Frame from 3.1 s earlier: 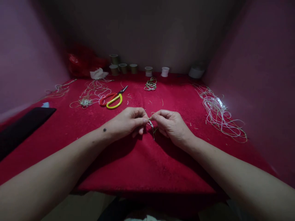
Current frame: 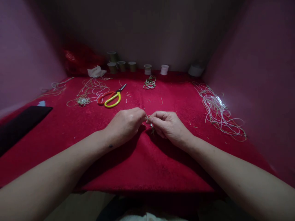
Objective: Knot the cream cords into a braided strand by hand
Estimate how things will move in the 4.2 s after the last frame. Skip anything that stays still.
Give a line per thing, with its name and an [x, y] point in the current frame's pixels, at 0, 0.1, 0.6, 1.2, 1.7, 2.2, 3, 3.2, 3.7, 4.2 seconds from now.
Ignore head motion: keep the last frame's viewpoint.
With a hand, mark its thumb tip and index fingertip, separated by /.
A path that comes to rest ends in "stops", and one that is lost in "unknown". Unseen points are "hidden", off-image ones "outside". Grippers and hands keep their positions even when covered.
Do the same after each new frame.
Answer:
left hand: [143, 119]/[143, 123] [144, 118]/[144, 123] [148, 120]/[152, 122] [150, 118]/[151, 124] [149, 113]/[150, 115] [148, 113]/[149, 114] [149, 114]/[151, 114] [149, 116]/[152, 117] [154, 120]/[156, 122] [155, 123]/[158, 125]
right hand: [149, 118]/[152, 126] [149, 119]/[151, 127] [149, 117]/[153, 126] [149, 120]/[153, 128] [149, 122]/[152, 129] [148, 119]/[153, 129] [149, 117]/[153, 127] [150, 116]/[154, 126] [153, 114]/[155, 120] [154, 112]/[156, 119]

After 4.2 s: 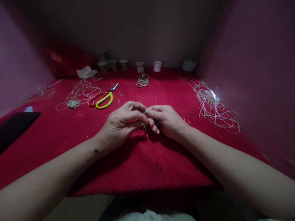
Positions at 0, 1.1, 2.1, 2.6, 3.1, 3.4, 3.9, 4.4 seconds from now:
left hand: [146, 122]/[150, 124] [150, 125]/[152, 125] [142, 115]/[141, 116] [142, 115]/[142, 116] [141, 114]/[140, 118] [141, 114]/[140, 118] [140, 122]/[148, 123] [143, 121]/[144, 121]
right hand: [145, 111]/[148, 118] [143, 112]/[148, 119] [139, 118]/[142, 127] [142, 120]/[142, 125] [140, 118]/[143, 125] [141, 119]/[141, 124] [146, 115]/[149, 121] [145, 115]/[148, 121]

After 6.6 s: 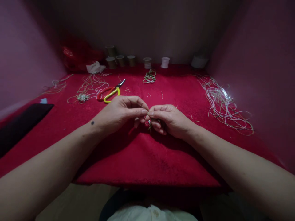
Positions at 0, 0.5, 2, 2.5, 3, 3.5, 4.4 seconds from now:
left hand: [149, 113]/[148, 112] [149, 111]/[145, 116] [145, 114]/[147, 114] [145, 115]/[147, 117] [147, 115]/[150, 112] [147, 109]/[148, 111] [151, 117]/[154, 119]
right hand: [149, 114]/[150, 121] [148, 114]/[148, 120] [149, 116]/[148, 121] [149, 116]/[148, 120] [150, 115]/[151, 120] [150, 115]/[151, 119] [152, 109]/[154, 114]

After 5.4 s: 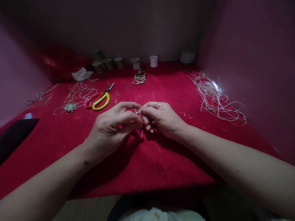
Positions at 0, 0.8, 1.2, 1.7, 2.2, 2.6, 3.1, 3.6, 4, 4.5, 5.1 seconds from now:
left hand: [141, 124]/[144, 125] [137, 120]/[138, 123] [135, 110]/[135, 110] [139, 116]/[138, 113] [136, 119]/[139, 113] [136, 118]/[139, 112] [137, 121]/[140, 115] [137, 113]/[137, 114] [136, 115]/[136, 119] [135, 110]/[133, 114] [131, 115]/[133, 113]
right hand: [140, 111]/[144, 117] [140, 110]/[142, 116] [138, 111]/[139, 118] [138, 112]/[139, 120] [139, 112]/[141, 120] [138, 111]/[138, 118] [137, 111]/[139, 120] [138, 117]/[139, 126] [138, 117]/[139, 125] [139, 112]/[140, 120] [140, 111]/[140, 118]

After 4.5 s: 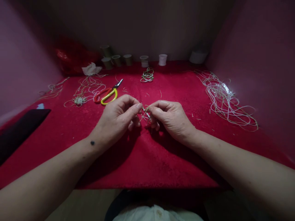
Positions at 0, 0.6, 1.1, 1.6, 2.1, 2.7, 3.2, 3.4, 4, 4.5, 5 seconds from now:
left hand: [145, 107]/[143, 110] [140, 112]/[142, 110] [145, 107]/[148, 116] [145, 110]/[142, 116] [144, 113]/[145, 119] [142, 114]/[145, 118] [143, 114]/[146, 118] [144, 114]/[146, 117] [149, 116]/[148, 117] [148, 117]/[148, 115] [147, 112]/[149, 112]
right hand: [149, 109]/[148, 117] [150, 108]/[149, 115] [151, 106]/[149, 113] [149, 108]/[147, 116] [148, 108]/[147, 115] [150, 108]/[150, 113] [149, 113]/[148, 117] [148, 114]/[149, 119] [148, 114]/[148, 121] [147, 114]/[148, 122] [148, 117]/[150, 124]

